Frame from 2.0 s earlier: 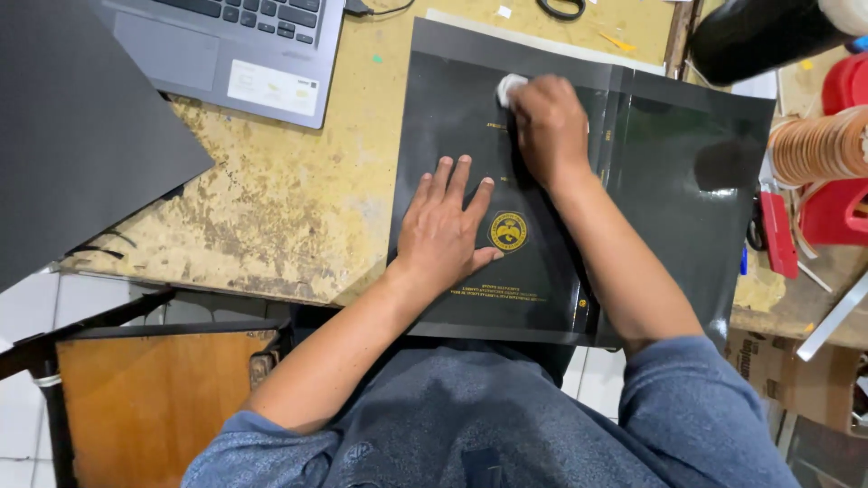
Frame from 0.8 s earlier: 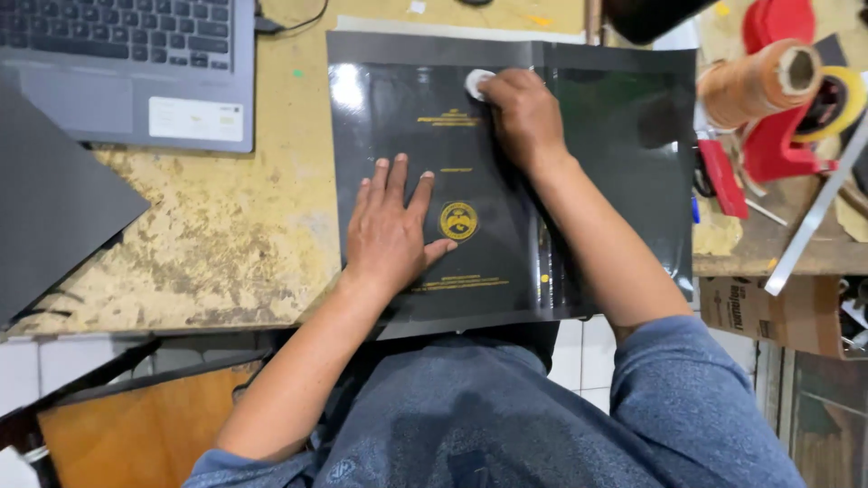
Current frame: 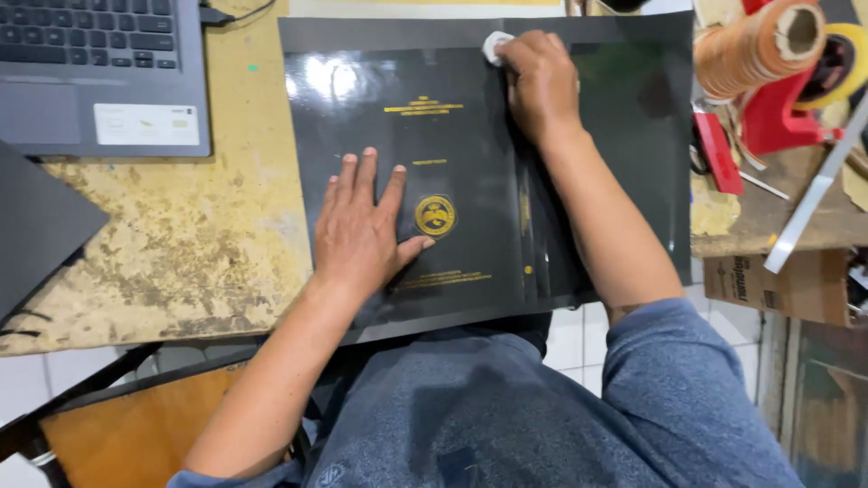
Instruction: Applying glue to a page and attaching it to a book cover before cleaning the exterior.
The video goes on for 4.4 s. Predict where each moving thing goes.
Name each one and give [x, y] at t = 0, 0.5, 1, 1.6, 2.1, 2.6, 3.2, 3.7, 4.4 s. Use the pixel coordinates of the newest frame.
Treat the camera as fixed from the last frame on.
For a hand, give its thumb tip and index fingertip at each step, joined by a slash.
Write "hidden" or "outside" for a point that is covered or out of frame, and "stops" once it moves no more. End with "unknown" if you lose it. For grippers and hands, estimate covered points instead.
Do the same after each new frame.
white wiping cloth: [498, 47] [473, 185] [495, 293] [433, 312] [524, 301] [530, 301] [518, 263] [509, 233] [376, 72]
left hand: [424, 239]/[394, 165] [426, 240]/[397, 169] [400, 252]/[391, 164] [411, 257]/[401, 169] [416, 259]/[404, 172] [421, 268]/[410, 175] [421, 269]/[411, 178] [457, 292]/[463, 249] [499, 314]/[460, 256]
right hand: [513, 68]/[500, 55] [487, 206]/[474, 196] [491, 312]/[475, 306] [434, 333]/[414, 327] [523, 324]/[504, 315] [521, 323]/[510, 315] [489, 155]/[477, 149] [522, 239]/[511, 232] [394, 88]/[382, 89]

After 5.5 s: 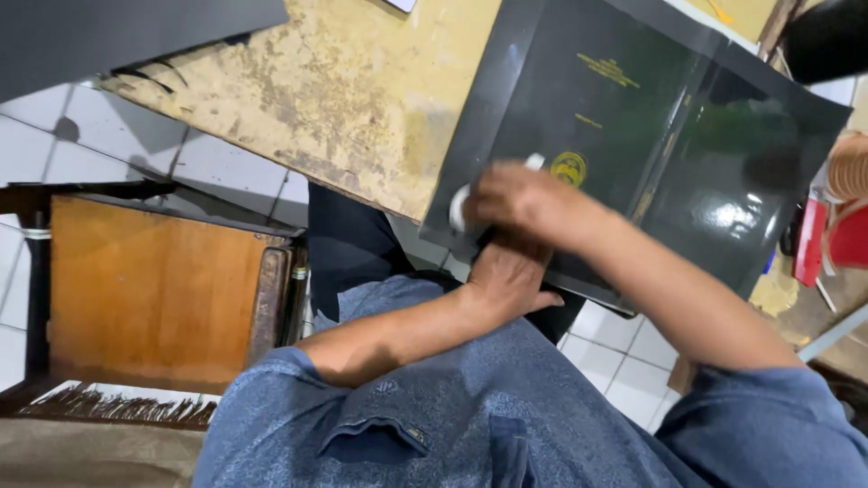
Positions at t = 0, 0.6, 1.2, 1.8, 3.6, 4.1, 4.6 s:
glossy black book cover with gold emblem: [644, 156] [644, 156] [644, 156] [644, 156] hidden outside [865, 149]
white wiping cloth: [468, 206] [559, 15] [648, 56] [629, 124] hidden hidden [828, 218]
left hand: [557, 303]/[544, 247] [549, 304]/[558, 221] [532, 308]/[559, 226] [522, 303]/[557, 235] unknown
right hand: [482, 211]/[468, 207] [576, 35]/[566, 24] [677, 80]/[668, 78] [680, 166]/[673, 151] unknown

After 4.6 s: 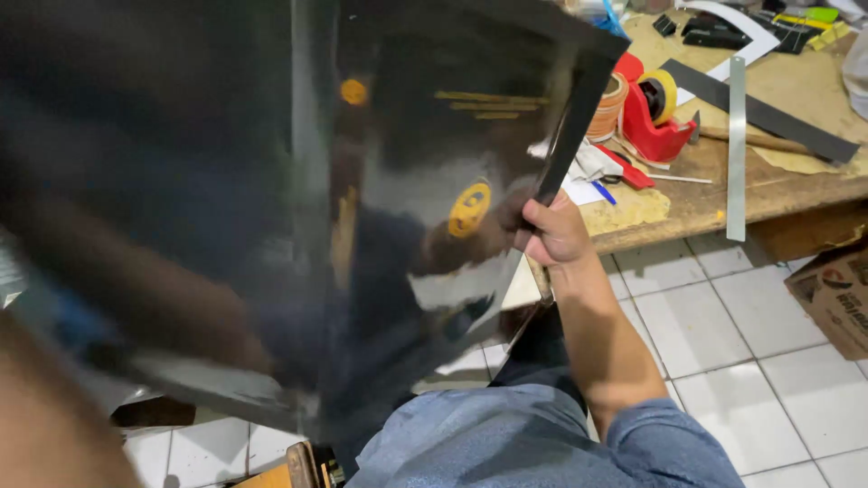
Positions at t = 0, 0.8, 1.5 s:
glossy black book cover with gold emblem: [312, 203] [375, 205] [395, 233]
left hand: [93, 63]/outside [283, 268]/[281, 255] [292, 258]/[314, 239]
right hand: [526, 212]/[521, 194] [448, 215]/[448, 194] [459, 194]/[451, 182]

